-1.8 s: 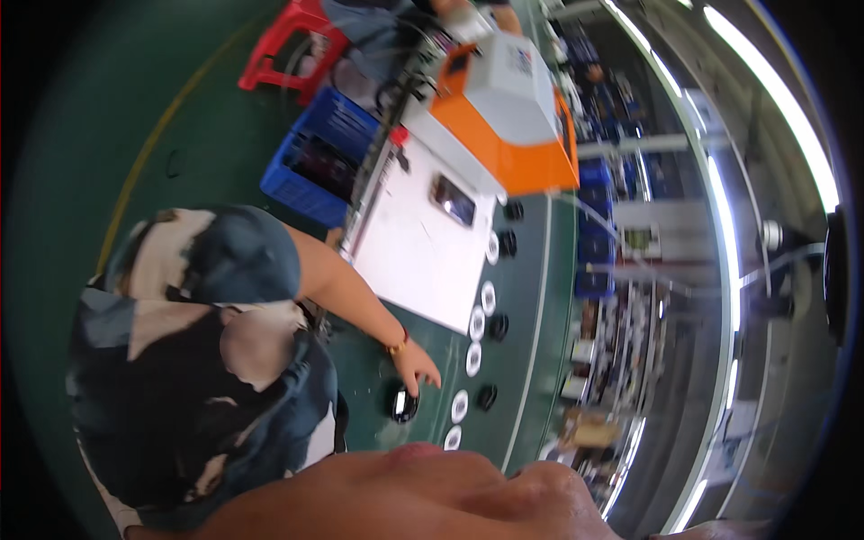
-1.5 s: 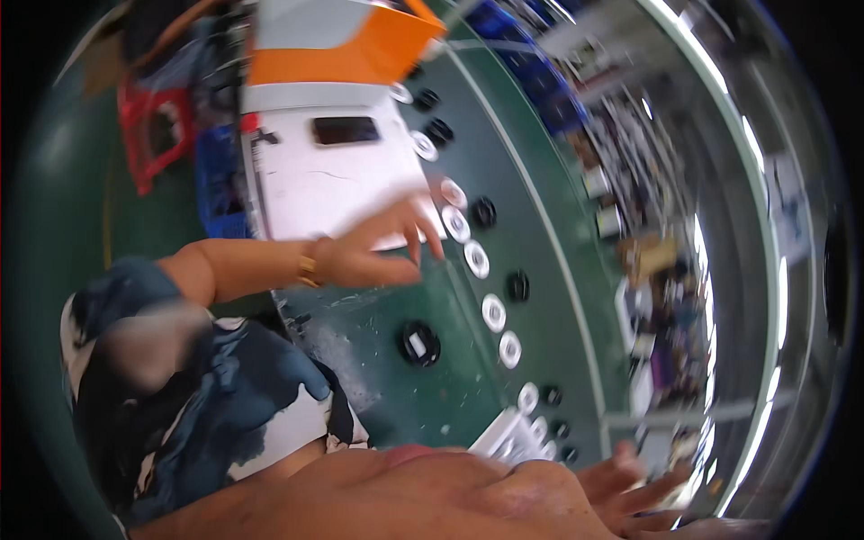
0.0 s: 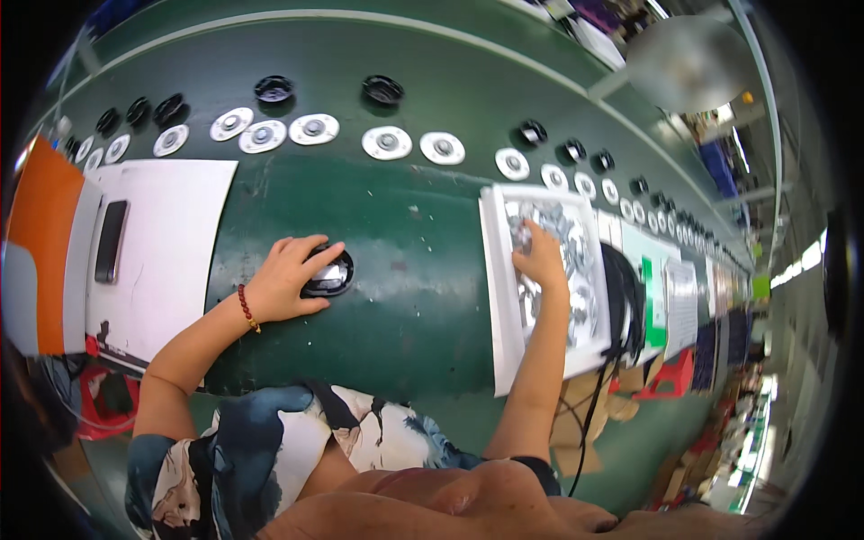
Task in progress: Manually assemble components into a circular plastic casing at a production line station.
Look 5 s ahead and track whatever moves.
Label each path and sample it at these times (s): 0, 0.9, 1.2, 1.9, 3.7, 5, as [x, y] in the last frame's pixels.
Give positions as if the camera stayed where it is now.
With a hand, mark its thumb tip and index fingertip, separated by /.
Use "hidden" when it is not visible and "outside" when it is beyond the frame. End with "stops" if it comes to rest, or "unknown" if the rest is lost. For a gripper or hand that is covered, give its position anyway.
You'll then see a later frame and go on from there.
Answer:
black round plastic casing: [328, 270] [462, 110] stops
black round plastic casing: [382, 92] [382, 92] [399, 92] [361, 128] [290, 223] [287, 231]
small silver rectangular plate: hidden hidden hidden hidden [436, 286] [283, 230]
left hand: [320, 301]/[338, 245] [457, 130]/[467, 89] [388, 113]/[413, 76] [351, 155]/[381, 102] [295, 245]/[292, 212] [311, 256]/[308, 225]
right hand: [515, 254]/[523, 218] [506, 251]/[520, 241] [510, 247]/[525, 231] [515, 234]/[527, 219] [451, 292]/[462, 287] [337, 238]/[336, 225]

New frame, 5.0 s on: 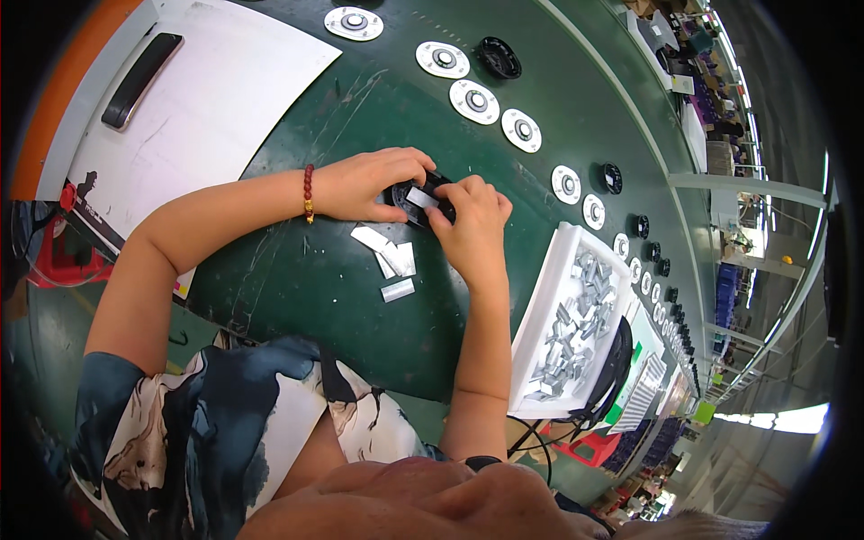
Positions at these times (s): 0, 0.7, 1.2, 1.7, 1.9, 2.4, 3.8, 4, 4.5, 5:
black round plastic casing: [421, 200] [425, 195] [425, 200] [493, 120] [496, 44] stops
black round plastic casing: [498, 57] [498, 57] [498, 57] [498, 57] [498, 57] [547, 79] [381, 191] [383, 185] [389, 186] [397, 189]
small silver rectangular plate: [421, 198] [423, 195] [425, 201] [488, 119] [492, 44] stops
small silver rectangular plate: [405, 258] [405, 258] [405, 258] [405, 258] [405, 258] [391, 253] [395, 187] [392, 183] [396, 186] [399, 191]
left hand: [399, 217]/[414, 185] [396, 218]/[404, 203] [395, 216]/[403, 202] [432, 125]/[465, 80] [460, 54]/[473, 21] [522, 95]/[520, 94] [368, 196]/[367, 183] [367, 193]/[368, 182] [366, 197]/[373, 193] [362, 196]/[384, 188]
right hand: [433, 212]/[439, 199] [459, 231]/[438, 209] [457, 233]/[438, 212] [386, 278]/[402, 259] [384, 274]/[398, 256] [388, 271]/[400, 257] [416, 200]/[422, 183] [414, 194]/[419, 175] [446, 212]/[417, 194] [433, 234]/[435, 213]

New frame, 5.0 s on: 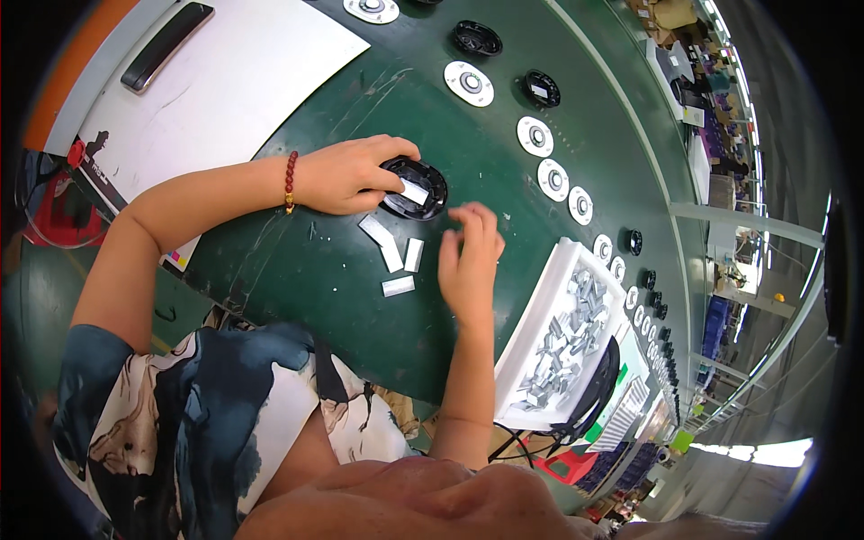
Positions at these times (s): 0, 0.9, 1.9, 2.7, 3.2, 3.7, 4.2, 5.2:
black round plastic casing: [413, 189] [589, 149] [641, 216] stops
black round plastic casing: [477, 39] [477, 39] [437, 100] [409, 171] [416, 194] [416, 192] [416, 192] [543, 122]
small silver rectangular plate: [413, 192] [582, 146] [601, 178] stops
small silver rectangular plate: [413, 254] [425, 247] [425, 251] [443, 246] [415, 201] [410, 192] [411, 192] [541, 126]
left hand: [373, 193]/[395, 188] [566, 156]/[593, 135] [430, 127]/[449, 78] [385, 163]/[392, 152] [387, 201]/[392, 185] [384, 195]/[391, 184] [382, 195]/[389, 185] [499, 132]/[498, 114]
right hand: [437, 237]/[442, 217] [393, 259]/[411, 250] [409, 255]/[424, 248] [448, 244]/[459, 240] [436, 211]/[449, 204] [437, 208]/[440, 195] [453, 228]/[430, 207] [392, 294]/[401, 275]

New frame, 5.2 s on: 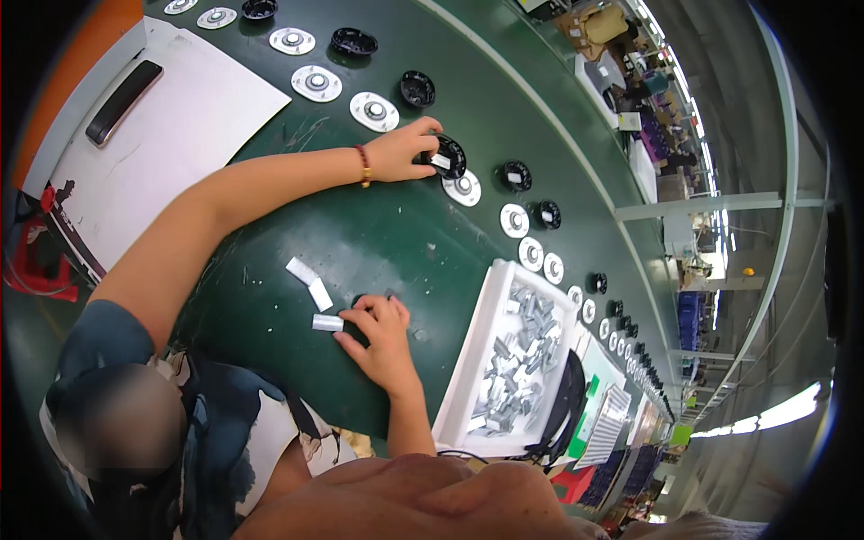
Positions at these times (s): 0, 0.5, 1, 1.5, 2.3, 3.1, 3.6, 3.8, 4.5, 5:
black round plastic casing: [444, 157] [503, 184] stops
black round plastic casing: [417, 89] [425, 89] [363, 219] [335, 236] [328, 228] [377, 194] [460, 116] [461, 135] stops
black round plastic casing: [354, 42] [354, 42] [354, 42] [354, 42] [354, 42] [354, 42] [354, 42] [406, 67] [347, 206] [313, 235]
small silver rectangular plate: [440, 161] [467, 154] [467, 154] [467, 154] [467, 154] [467, 154] [467, 154] [467, 154] [467, 154] hidden
small silver rectangular plate: [327, 323] [325, 322] [348, 322] [339, 239] [331, 230] [374, 196] [456, 118] [459, 138] stops
small silver rectangular plate: [320, 294] [320, 294] [320, 294] [320, 294] [320, 294] [318, 288] [310, 291] [316, 288] [332, 295] [349, 289]
left hand: [427, 175]/[425, 158] [424, 110]/[428, 106] [330, 210]/[336, 205] [318, 248]/[322, 232] [318, 250]/[325, 236] [356, 216]/[384, 184] [450, 139]/[458, 118] [425, 102]/[431, 92] [324, 174]/[338, 173] [304, 249]/[309, 232]
right hand: [340, 336]/[346, 318] [334, 335]/[339, 318] [355, 339]/[364, 322] [361, 258]/[372, 244] [382, 271]/[360, 247] [317, 314]/[333, 297] [313, 308]/[328, 296] [317, 305]/[330, 295] [336, 309]/[345, 298] [353, 306]/[365, 296]

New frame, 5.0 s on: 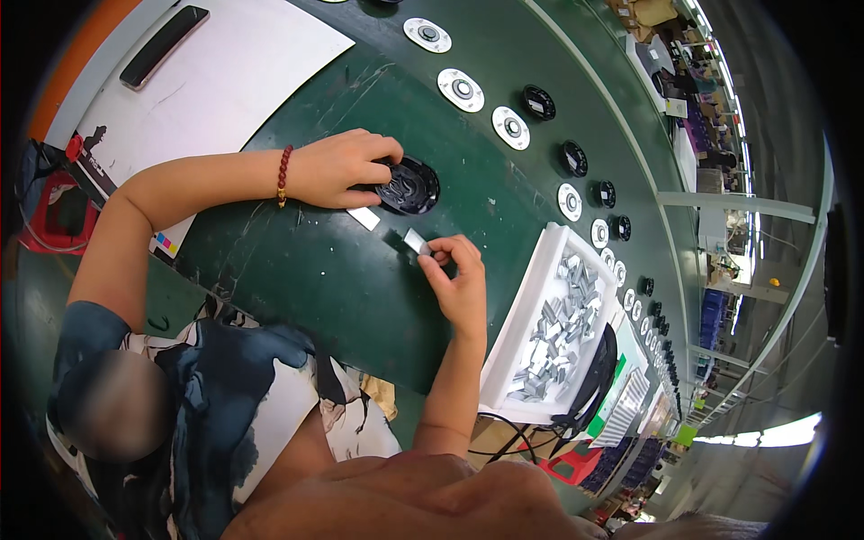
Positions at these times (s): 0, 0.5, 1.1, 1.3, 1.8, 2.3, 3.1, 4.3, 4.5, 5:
black round plastic casing: [406, 186] [400, 184] [400, 180] [404, 180] [409, 187] [454, 132] [533, 98] stops
black round plastic casing: outside outside outside outside outside outside [425, 9] [380, 182] stops
small silver rectangular plate: [416, 243] [406, 193] [401, 191] [402, 190] [404, 192] [440, 140] [530, 100] stops
small silver rectangular plate: [363, 216] [363, 216] [363, 216] [363, 216] [363, 216] [359, 211] [357, 213] [390, 196] stops
left hand: [369, 201]/[376, 184] [374, 205]/[373, 186] [372, 206]/[374, 187] [372, 208]/[373, 190] [373, 209]/[375, 191] [410, 150]/[414, 132] [434, 40]/[442, 31] [360, 209]/[359, 189] [359, 210]/[357, 190] [359, 210]/[372, 193]
right hand: [415, 261]/[428, 251] [413, 210]/[426, 197] [435, 228]/[416, 205] [435, 227]/[414, 204] [438, 227]/[417, 203] [361, 240]/[369, 219] [358, 235]/[371, 219] [400, 215]/[413, 203] [396, 204]/[406, 192] [423, 226]/[402, 205]

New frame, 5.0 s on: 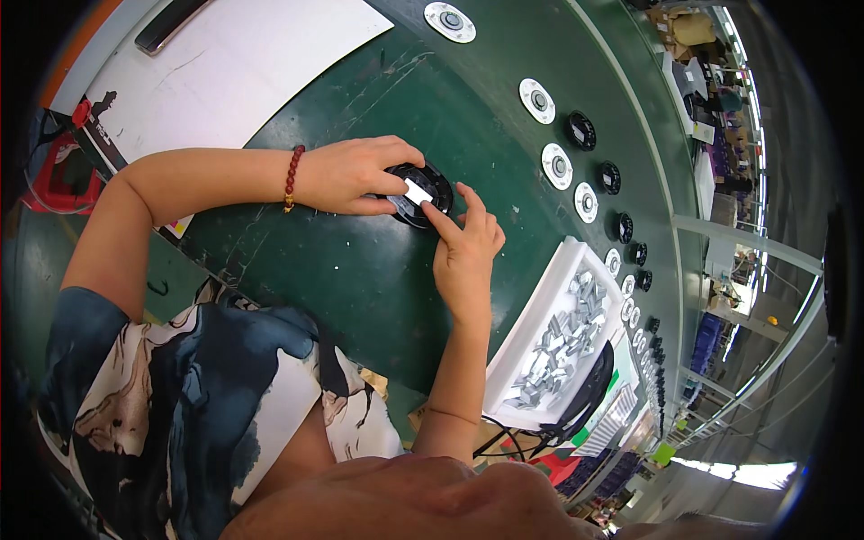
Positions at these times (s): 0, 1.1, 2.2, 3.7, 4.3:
black round plastic casing: [420, 194] [438, 202] [540, 43] [537, 66] [537, 66]
black round plastic casing: hidden hidden outside [446, 32] [412, 141]
small silver rectangular plate: [417, 193] [417, 194] [522, 41] [529, 59] [529, 59]
bunch of small silver plates: hidden hidden [535, 354] hidden [380, 235]
left hand: [383, 209]/[399, 193] [381, 200]/[427, 175] [524, 55]/[543, 26] [432, 51]/[443, 48] [403, 126]/[410, 124]
right hand: [446, 232]/[427, 208] [547, 334]/[569, 328] [519, 348]/[538, 349] [494, 266]/[499, 263] [380, 240]/[397, 211]

